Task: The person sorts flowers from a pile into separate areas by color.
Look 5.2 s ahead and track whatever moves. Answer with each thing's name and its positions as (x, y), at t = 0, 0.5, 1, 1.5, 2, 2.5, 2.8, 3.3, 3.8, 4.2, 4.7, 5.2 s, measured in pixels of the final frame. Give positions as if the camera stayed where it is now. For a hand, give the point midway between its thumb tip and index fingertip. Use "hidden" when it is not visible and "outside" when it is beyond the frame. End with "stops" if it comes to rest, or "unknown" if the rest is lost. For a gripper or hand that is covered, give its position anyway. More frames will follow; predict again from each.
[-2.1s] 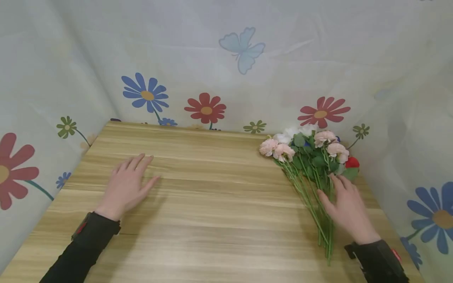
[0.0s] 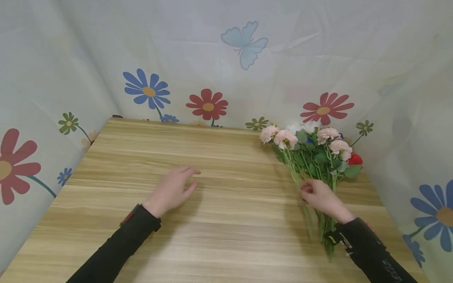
pink flower stem: (290, 161) (277, 155) (270, 146) (260, 147) (255, 148) (250, 149) (240, 149) (199, 152) (163, 156) (140, 157) (134, 154) (134, 155)
left hand: (204, 177) (225, 181) (250, 195) (256, 196) (256, 199) (250, 201) (240, 204) (198, 206) (160, 204) (138, 200) (128, 196) (129, 191)
right hand: (300, 188) (284, 181) (269, 175) (258, 174) (254, 174) (252, 174) (257, 174) (268, 177) (272, 179) stops

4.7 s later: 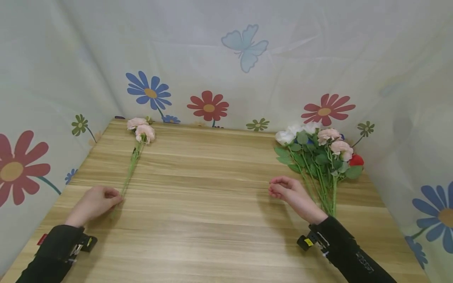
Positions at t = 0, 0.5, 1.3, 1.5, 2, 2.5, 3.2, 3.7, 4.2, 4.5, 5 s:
left hand: (130, 196) (131, 192) (127, 191) (135, 183) (178, 173) (194, 178) (200, 183) stops
right hand: (273, 183) (273, 183) (279, 183) (285, 182) (304, 179) (318, 181) (335, 184) (335, 186) (335, 185) (333, 184) (330, 180)

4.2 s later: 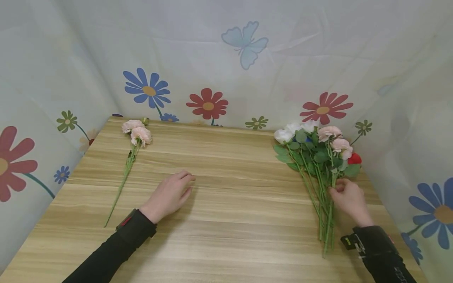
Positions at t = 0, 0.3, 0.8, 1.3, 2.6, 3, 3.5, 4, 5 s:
leafy pink flower stem: (334, 170) (333, 169) (331, 166) (315, 161) (265, 150) (259, 149) (253, 152) (249, 155) (177, 154)
left hand: (199, 183) (199, 183) (201, 183) (205, 183) (240, 190) (248, 192) (247, 192) (242, 194) (174, 186)
right hand: (333, 184) (332, 182) (329, 178) (314, 172) (259, 168) (255, 168) (250, 169) (247, 170) (255, 174)

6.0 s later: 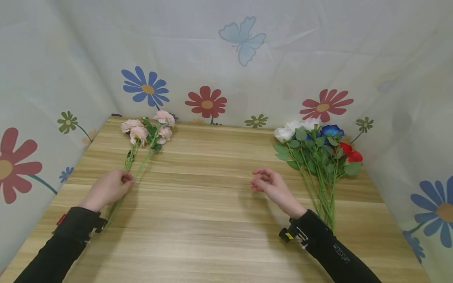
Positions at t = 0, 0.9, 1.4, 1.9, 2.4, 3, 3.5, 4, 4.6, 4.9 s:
pink flower stem: (131, 156) (131, 156) (126, 158) (121, 158) stops
leafy pink flower stem: (149, 154) (148, 155) (138, 156) stops
left hand: (141, 180) (132, 184) (125, 188) (121, 190) (133, 172) (185, 165) (207, 169) (213, 172) stops
right hand: (256, 175) (256, 177) (257, 177) (257, 177) (263, 174) (286, 173) (306, 175) (322, 176) (336, 181) (333, 189)

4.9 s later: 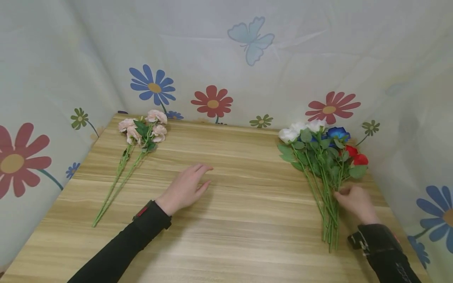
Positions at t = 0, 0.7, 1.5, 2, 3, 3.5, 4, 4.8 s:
red rose: (342, 169) (342, 170) (339, 169) (341, 170) (347, 168) (338, 165) (333, 159) (294, 146)
left hand: (216, 175) (216, 176) (215, 177) (216, 177) (215, 178) (216, 179) (220, 180) (233, 182)
right hand: (338, 192) (335, 199) (333, 193) (334, 191) (337, 183) (328, 181) (319, 177) (284, 168)

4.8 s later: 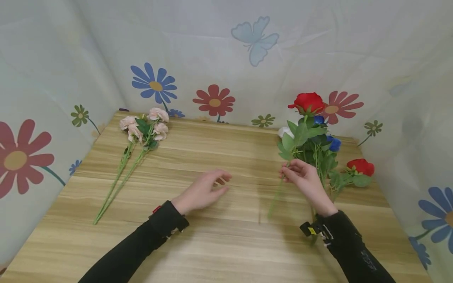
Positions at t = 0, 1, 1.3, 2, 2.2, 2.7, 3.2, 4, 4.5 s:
red rose: (295, 146) (264, 146) (259, 148) (252, 153) (251, 154) (234, 152) (206, 153) (184, 157) (185, 158)
left hand: (234, 182) (253, 185) (253, 186) (251, 189) (250, 190) (233, 189) (204, 186) (183, 187) (184, 184)
right hand: (285, 168) (258, 164) (255, 165) (248, 167) (248, 168) (256, 168) (263, 172) (264, 174) (265, 175)

